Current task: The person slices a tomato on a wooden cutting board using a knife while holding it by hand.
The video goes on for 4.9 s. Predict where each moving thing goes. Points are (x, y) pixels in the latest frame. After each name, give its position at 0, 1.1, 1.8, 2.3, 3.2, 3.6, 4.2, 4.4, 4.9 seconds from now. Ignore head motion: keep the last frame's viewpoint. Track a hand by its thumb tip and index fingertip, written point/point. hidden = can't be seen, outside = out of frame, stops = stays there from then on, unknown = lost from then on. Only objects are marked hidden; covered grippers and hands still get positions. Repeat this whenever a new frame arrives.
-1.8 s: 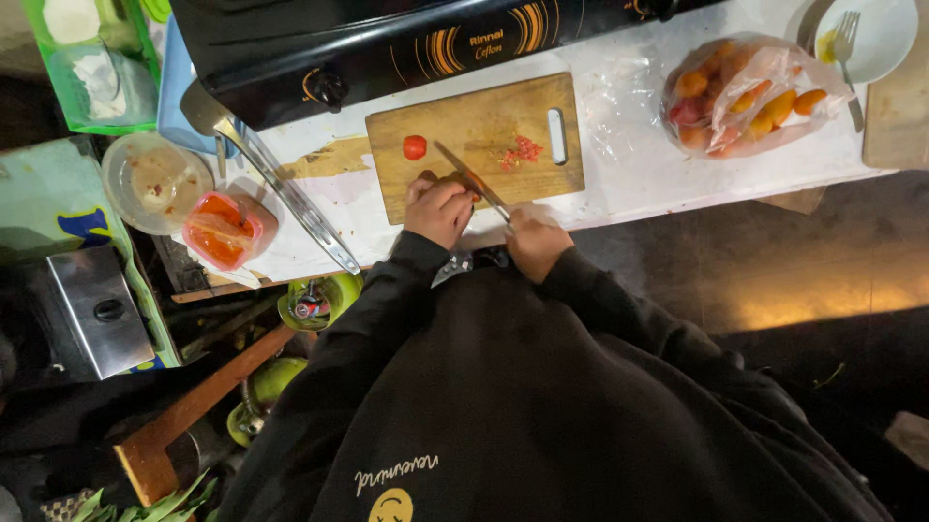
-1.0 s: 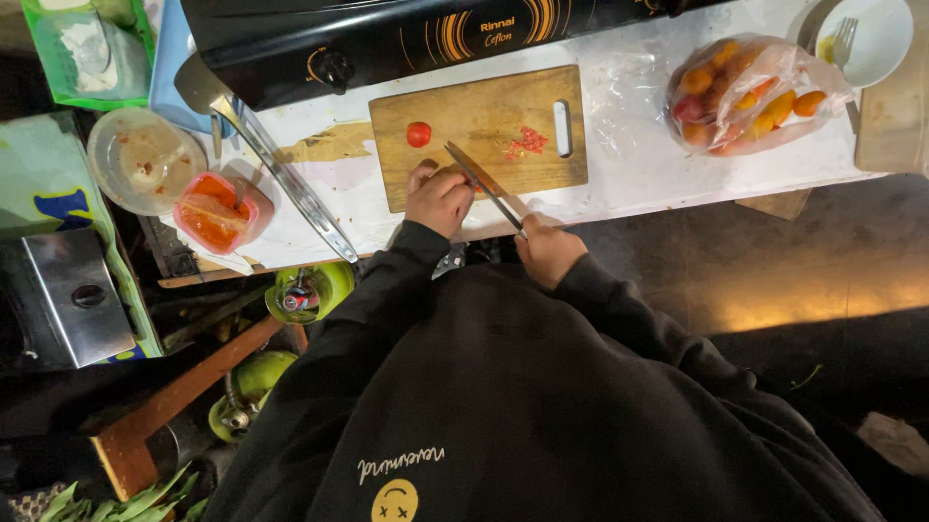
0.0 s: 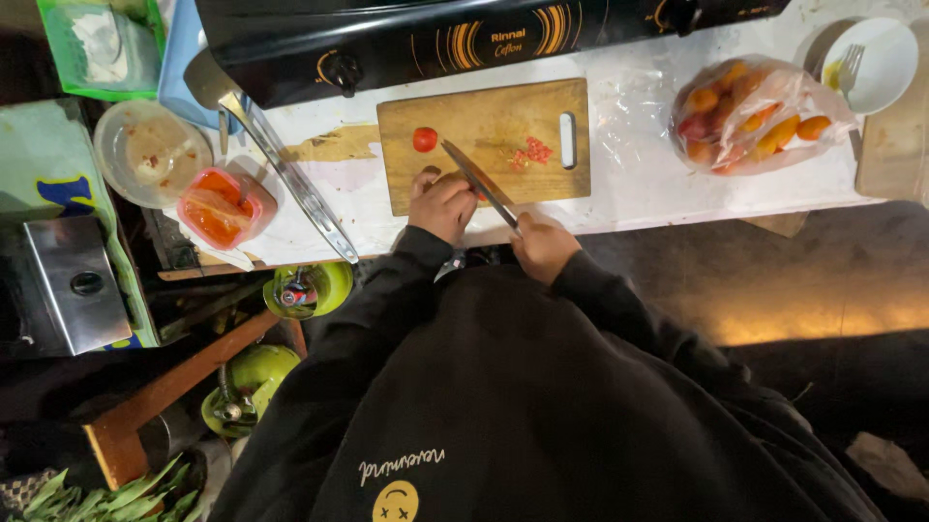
kitchen knife: (483, 187) (479, 182) (479, 186) (481, 177) (468, 186) (484, 173) (522, 183) (522, 186) (526, 190)
sliced tomato piece: (467, 181) (468, 181) (476, 182) (479, 176) (470, 190) (450, 187) (482, 190) stops
red tomato half: (425, 139) (425, 139) (425, 139) (425, 139) (396, 158) (403, 160) stops
left hand: (475, 196)/(470, 201) (476, 198)/(470, 203) (479, 195)/(474, 198) (477, 199)/(473, 195) (470, 206)/(457, 187) (441, 202)/(439, 191) (474, 194)/(485, 184) (478, 186)/(490, 183) (484, 192)/(494, 191)
right hand: (512, 237)/(523, 229) (510, 235)/(519, 225) (509, 236)/(519, 230) (505, 232)/(516, 223) (490, 239)/(496, 225) (500, 230)/(504, 214) (532, 238)/(538, 228) (541, 243)/(545, 235) (550, 241)/(556, 222)

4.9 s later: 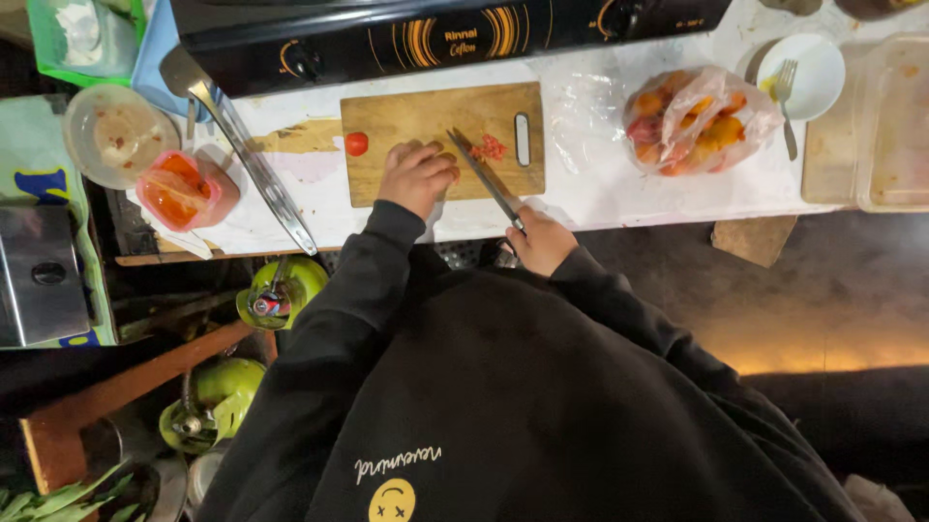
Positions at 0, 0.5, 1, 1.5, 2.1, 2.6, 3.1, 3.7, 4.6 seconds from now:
kitchen knife: (486, 180) (479, 179) (478, 186) (469, 175) (461, 171) (465, 170) (468, 176) (461, 168) (473, 149)
left hand: (444, 179)/(453, 179) (458, 195)/(460, 175) (454, 195)/(453, 174) (455, 196)/(455, 177) (459, 201)/(460, 179) (455, 199)/(457, 171) (451, 197)/(456, 173) (453, 200)/(457, 177) (454, 176)/(452, 172)
right hand: (510, 230)/(516, 213) (506, 228)/(518, 220) (505, 237)/(520, 228) (501, 227)/(510, 214) (492, 220)/(505, 214) (496, 219)/(510, 208) (501, 226)/(513, 219) (492, 219)/(506, 213) (495, 203)/(503, 194)

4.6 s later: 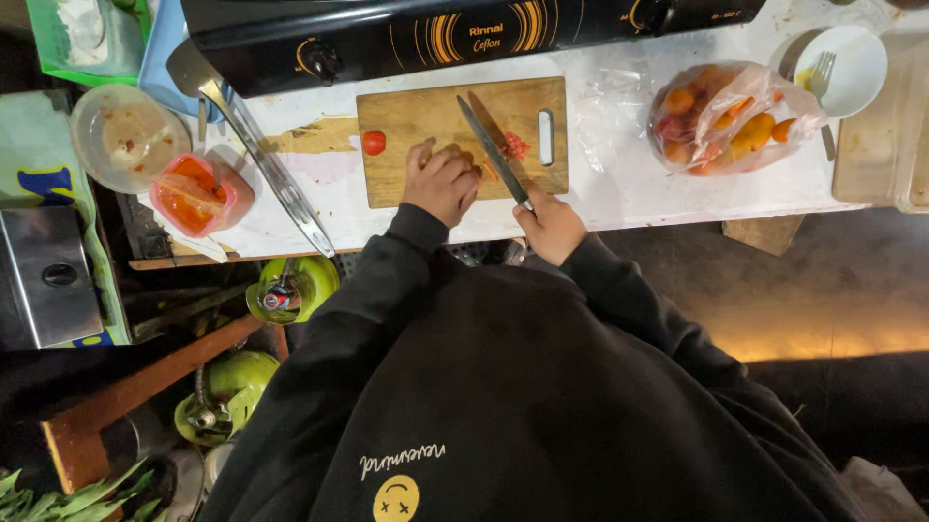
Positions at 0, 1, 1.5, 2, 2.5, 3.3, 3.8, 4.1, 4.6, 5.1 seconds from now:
kitchen knife: (495, 154) (489, 198) (519, 181) (516, 176) (520, 169) (513, 170) (506, 167) (506, 164) (504, 167) (503, 173)
left hand: (476, 182)/(474, 178) (471, 183)/(471, 186) (430, 129)/(437, 122) (481, 184)/(480, 175) (479, 177)/(475, 172) (487, 163)/(485, 159) (489, 162)/(486, 161) (482, 168)/(481, 156) (479, 167)/(477, 162) (477, 167)/(473, 164)
right hand: (517, 209)/(525, 199) (521, 230)/(525, 204) (554, 221)/(559, 199) (545, 224)/(552, 215) (541, 223)/(553, 215) (535, 228)/(551, 222) (528, 224)/(544, 220) (529, 221)/(542, 216) (525, 224)/(542, 220) (529, 228)/(545, 228)

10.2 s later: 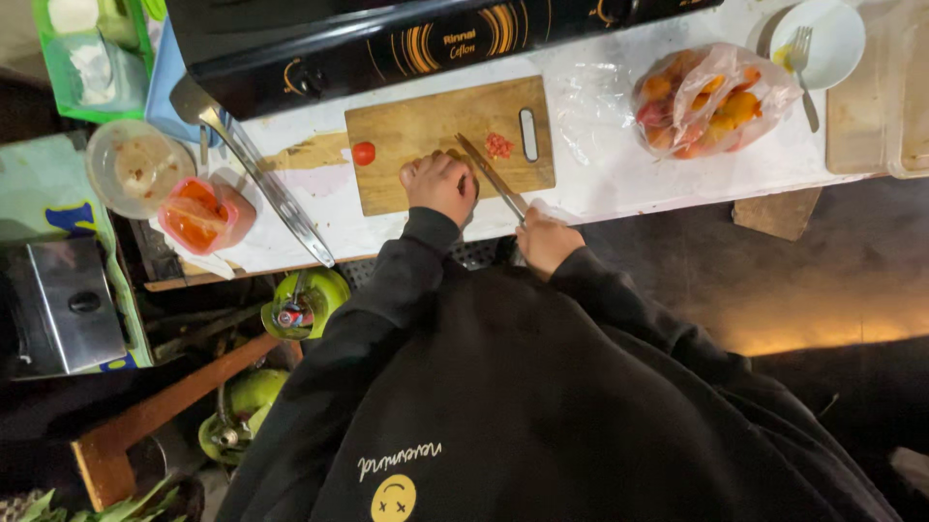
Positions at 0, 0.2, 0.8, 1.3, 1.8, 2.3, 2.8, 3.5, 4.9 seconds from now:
sliced tomato piece: (466, 181) (465, 182) (465, 180) (470, 176) (466, 178) (462, 181) (437, 176) (463, 179) (452, 182)
left hand: (467, 178)/(465, 180) (468, 176)/(464, 178) (467, 176)/(464, 182) (474, 173)/(471, 172) (470, 171)/(469, 168) (466, 176)/(468, 168) (432, 178)/(434, 168) (466, 177)/(463, 175) (454, 181)/(451, 182)

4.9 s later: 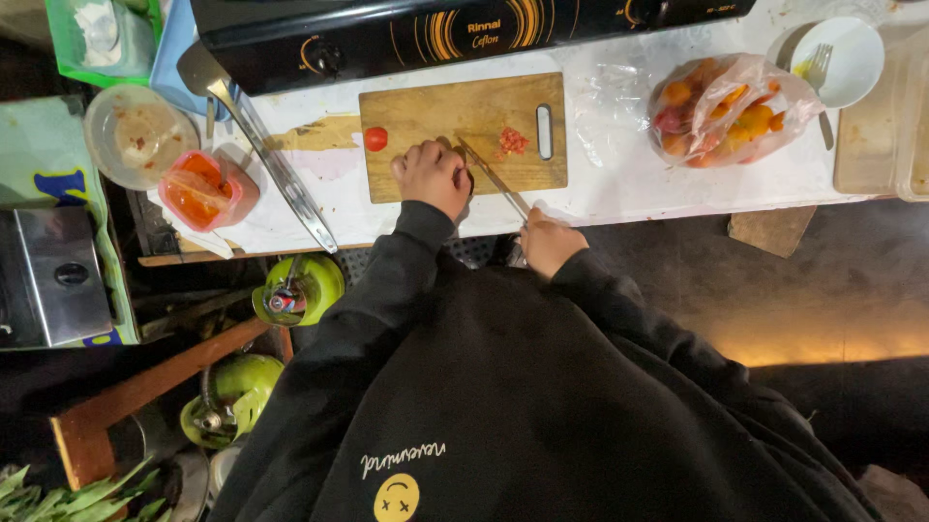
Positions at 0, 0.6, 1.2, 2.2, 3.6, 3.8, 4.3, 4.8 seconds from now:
sliced tomato piece: (460, 173) (466, 173) (461, 172) (463, 170) (464, 168) (463, 168) (466, 167) (438, 173)
left hand: (462, 171)/(459, 173) (466, 173)/(466, 171) (460, 171)/(458, 171) (466, 166)/(464, 167) (467, 165)/(465, 169) (468, 165)/(465, 169) (473, 165)/(471, 168) (430, 177)/(439, 168)

